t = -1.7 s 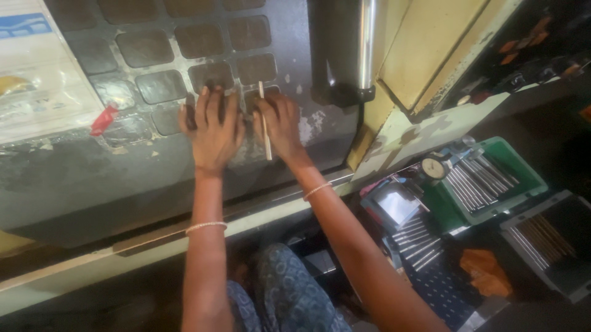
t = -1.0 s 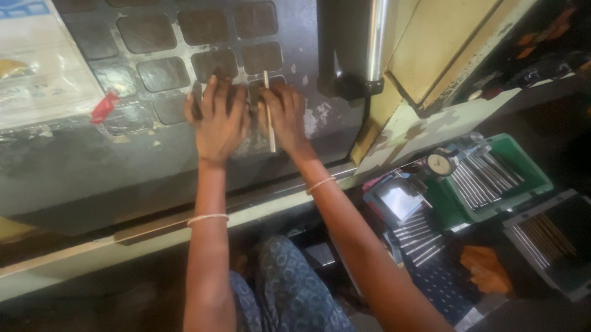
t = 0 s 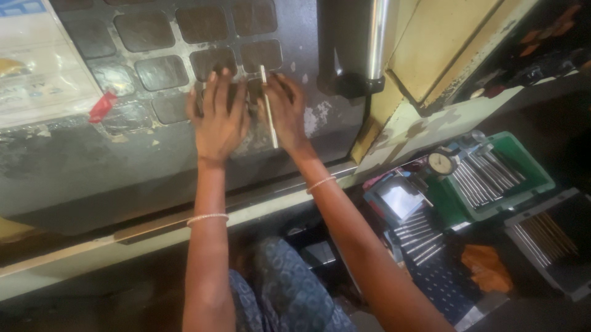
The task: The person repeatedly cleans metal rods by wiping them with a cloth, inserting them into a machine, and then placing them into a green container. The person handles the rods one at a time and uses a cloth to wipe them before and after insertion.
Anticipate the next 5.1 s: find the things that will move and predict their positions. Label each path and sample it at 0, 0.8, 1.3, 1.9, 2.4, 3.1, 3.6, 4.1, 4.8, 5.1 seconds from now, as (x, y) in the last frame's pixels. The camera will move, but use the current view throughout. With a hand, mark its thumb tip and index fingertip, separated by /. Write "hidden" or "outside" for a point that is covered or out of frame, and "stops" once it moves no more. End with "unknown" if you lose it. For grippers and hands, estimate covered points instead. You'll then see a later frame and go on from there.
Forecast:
dull unmachined metal rod: (269, 107) (275, 108) (280, 103) (276, 103) (274, 104) (274, 104) (275, 105) (284, 113) stops
left hand: (243, 107)/(242, 81) (252, 111)/(261, 89) (245, 111)/(252, 84) (253, 116)/(253, 83) (246, 115)/(250, 85) (246, 115)/(250, 84) (247, 117)/(249, 83) stops
right hand: (260, 101)/(264, 86) (265, 99)/(271, 85) (270, 93)/(278, 79) (268, 95)/(274, 78) (266, 95)/(273, 79) (265, 96)/(272, 78) (266, 98)/(275, 84) (275, 100)/(281, 90) stops

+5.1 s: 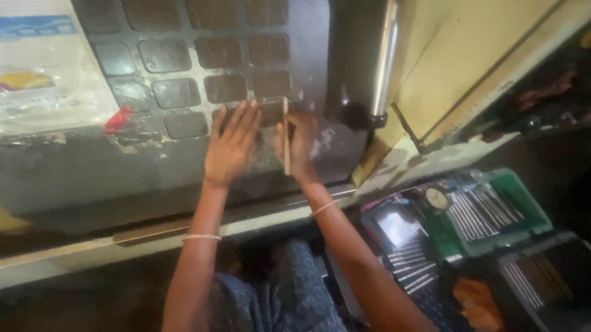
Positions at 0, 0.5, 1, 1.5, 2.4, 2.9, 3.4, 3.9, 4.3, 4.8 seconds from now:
dull unmachined metal rod: (286, 136) (343, 177) (397, 209) (378, 205) (370, 205) (369, 195) (376, 178) (361, 181) (370, 174) (373, 177)
left hand: (256, 140)/(259, 112) (274, 137)/(273, 110) (393, 83)/(377, 69) (389, 87)/(374, 73) (389, 84)/(361, 69) (393, 84)/(373, 69) (393, 84)/(381, 80) stops
right hand: (280, 125)/(287, 116) (342, 165)/(343, 159) (403, 197)/(396, 192) (379, 193)/(376, 191) (369, 193)/(367, 190) (372, 186)/(364, 179) (373, 160)/(371, 154) (358, 166)/(362, 159) (365, 156)/(364, 150) (366, 165)/(369, 158)

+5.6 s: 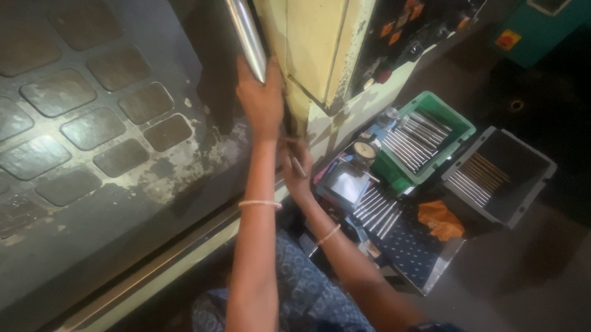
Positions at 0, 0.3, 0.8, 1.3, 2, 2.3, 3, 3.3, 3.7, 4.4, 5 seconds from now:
grey sliding machine door with window grid and steel handle: (127, 136) (127, 136) (127, 136) (127, 136) (127, 136) (123, 140) outside outside outside outside outside
dull unmachined metal rod: (295, 160) (294, 162) (295, 151) (295, 158) (301, 158) (301, 168) (268, 180) (227, 187) (155, 185) (33, 143) (70, 137)
left hand: (274, 57)/(262, 52) (273, 58)/(264, 52) (273, 57)/(264, 56) (274, 58)/(264, 55) (273, 63)/(262, 56) (274, 65)/(260, 52) (134, 124)/(133, 127) (11, 179)/outside outside outside outside
right hand: (285, 149)/(284, 140) (283, 148)/(283, 139) (282, 138)/(282, 128) (286, 150)/(285, 136) (287, 151)/(285, 140) (289, 159)/(283, 154) (262, 168)/(254, 174) (222, 172)/(212, 183) (127, 155)/(130, 170) outside (60, 102)/(43, 119)

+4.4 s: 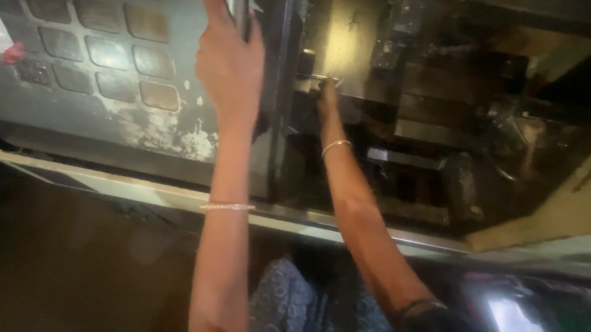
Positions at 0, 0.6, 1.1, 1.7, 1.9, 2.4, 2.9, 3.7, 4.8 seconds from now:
dull unmachined metal rod: (325, 83) (336, 92) (327, 87) (322, 79) stops
shiny machined metal rod: (316, 77) (316, 77) (324, 78) (339, 85) (339, 82) (347, 82) (349, 81) (348, 81) (308, 133)
left hand: (251, 16)/(219, 3) (252, 17)/(226, 10) (253, 20)/(227, 3) (257, 19)/(239, 27) (255, 16)/(241, 27) (253, 19)/(240, 27) (249, 19)/(221, 7) (245, 20)/outside (248, 8)/outside
right hand: (338, 45)/(318, 52) (358, 66)/(335, 69) (321, 55)/(310, 74) (328, 61)/(338, 61) (329, 61)/(342, 58) (329, 65)/(337, 65) (332, 63)/(339, 63) (330, 61)/(339, 56) (321, 98)/(309, 98)

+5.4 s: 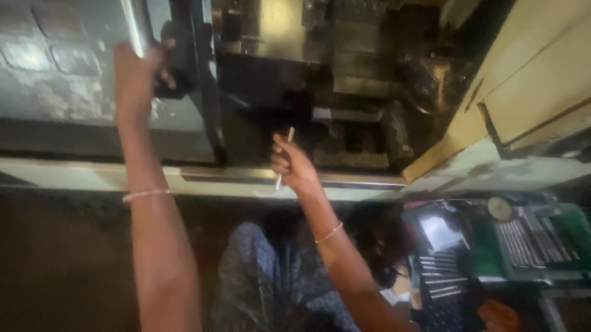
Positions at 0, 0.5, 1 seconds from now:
grey sliding machine door with window grid and steel handle: (78, 74) (150, 88) (255, 91)
shiny machined metal rod: (284, 159) (327, 174) (422, 171)
left hand: (167, 45)/(164, 59) (231, 51)/(225, 49) (390, 67)/(368, 54)
right hand: (278, 137)/(281, 143) (321, 153)/(323, 155) (402, 161)/(409, 164)

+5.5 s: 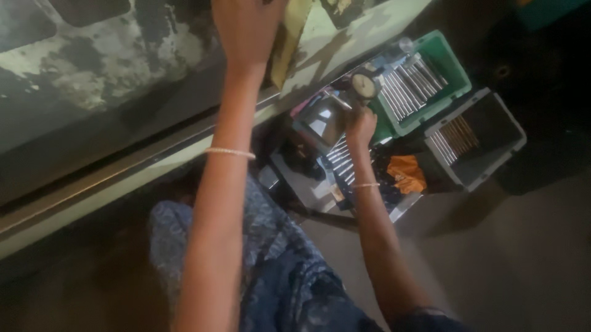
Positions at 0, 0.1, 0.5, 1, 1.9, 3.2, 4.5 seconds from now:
shiny machined metal rod: (349, 109) (342, 110) (278, 160) (215, 187) (201, 221) (224, 249) (238, 254)
small flat metal gauge: hidden (353, 118) (274, 168) (205, 212) (213, 212) (220, 235) (210, 225)
right hand: (347, 107)/(352, 97) (351, 115)/(351, 103) (274, 171)/(276, 161) (211, 201)/(211, 203) (218, 233)/(218, 226) (217, 259)/(215, 250) (219, 237)/(233, 230)

